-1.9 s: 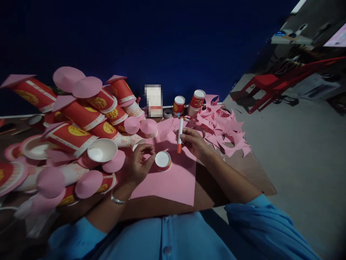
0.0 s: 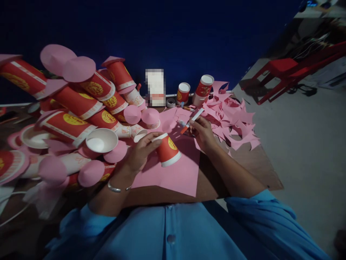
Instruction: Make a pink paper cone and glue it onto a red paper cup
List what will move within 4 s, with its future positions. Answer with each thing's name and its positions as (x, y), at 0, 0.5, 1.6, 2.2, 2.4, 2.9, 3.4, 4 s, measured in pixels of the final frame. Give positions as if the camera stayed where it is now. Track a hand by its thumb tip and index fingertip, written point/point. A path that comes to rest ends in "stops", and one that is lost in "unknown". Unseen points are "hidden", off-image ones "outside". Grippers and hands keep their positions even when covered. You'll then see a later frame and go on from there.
red paper cup with yellow emblem: (168, 150) (162, 148) (159, 142) (161, 146) (161, 146) (161, 146) (161, 146) (162, 151)
white marker with red end: (193, 119) (194, 121) (184, 159) (187, 128) (190, 128) (189, 139) (183, 151) (186, 136)
red marker cap: (184, 129) (184, 132) hidden (186, 145) (183, 147) (170, 152) (168, 150) hidden
left hand: (162, 140)/(165, 135) (158, 132)/(164, 138) (160, 138)/(158, 135) (162, 146)/(159, 136) (171, 156)/(167, 148) (172, 153)/(169, 154) (169, 152)/(167, 149) (168, 161)/(165, 141)
right hand: (189, 121)/(192, 122) (189, 121)/(191, 123) (172, 148)/(175, 143) (185, 125)/(178, 134) (185, 130)/(179, 136) (185, 137)/(183, 140) (170, 155)/(170, 147) (184, 135)/(179, 129)

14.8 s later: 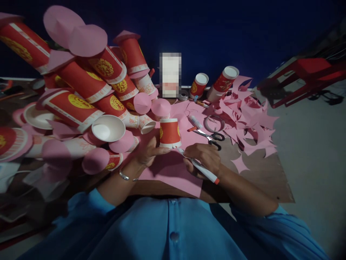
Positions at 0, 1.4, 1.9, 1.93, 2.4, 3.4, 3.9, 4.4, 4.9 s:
left hand: (170, 150)/(173, 133) (172, 152)/(176, 136) (172, 153)/(177, 136) (172, 153)/(178, 137) stops

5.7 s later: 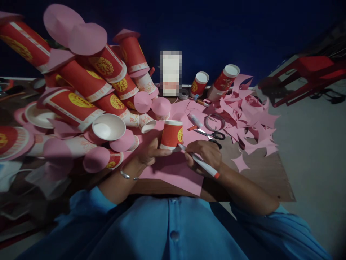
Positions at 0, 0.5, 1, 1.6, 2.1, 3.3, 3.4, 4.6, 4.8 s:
right hand: (186, 153)/(185, 153) (186, 153)/(185, 154) (185, 154)/(185, 157) (186, 159)/(184, 157) (183, 158)/(182, 157) (185, 156)/(185, 158) (186, 157)/(185, 159) (181, 159)/(182, 160) (182, 161)/(182, 162)

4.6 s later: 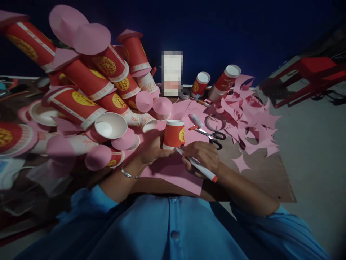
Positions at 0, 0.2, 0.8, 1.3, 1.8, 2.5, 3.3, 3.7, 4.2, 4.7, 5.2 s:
white marker with red end: (198, 165) (198, 166) (203, 157) (203, 165) (203, 163) (201, 163) (202, 164) (201, 163) (201, 162) (202, 165) (201, 166)
left hand: (178, 153)/(181, 137) (178, 155)/(181, 137) (172, 146)/(177, 129) (174, 149)/(177, 130) (173, 149)/(178, 131) (174, 151)/(179, 132) stops
right hand: (182, 158)/(183, 159) (183, 159)/(183, 160) (189, 150)/(187, 148) (187, 156)/(186, 155) (188, 156)/(186, 156) (187, 154)/(185, 155) (187, 155)/(186, 156) (186, 155)/(184, 154) (187, 153)/(186, 155) (187, 156)/(186, 156) (184, 156)/(184, 157)

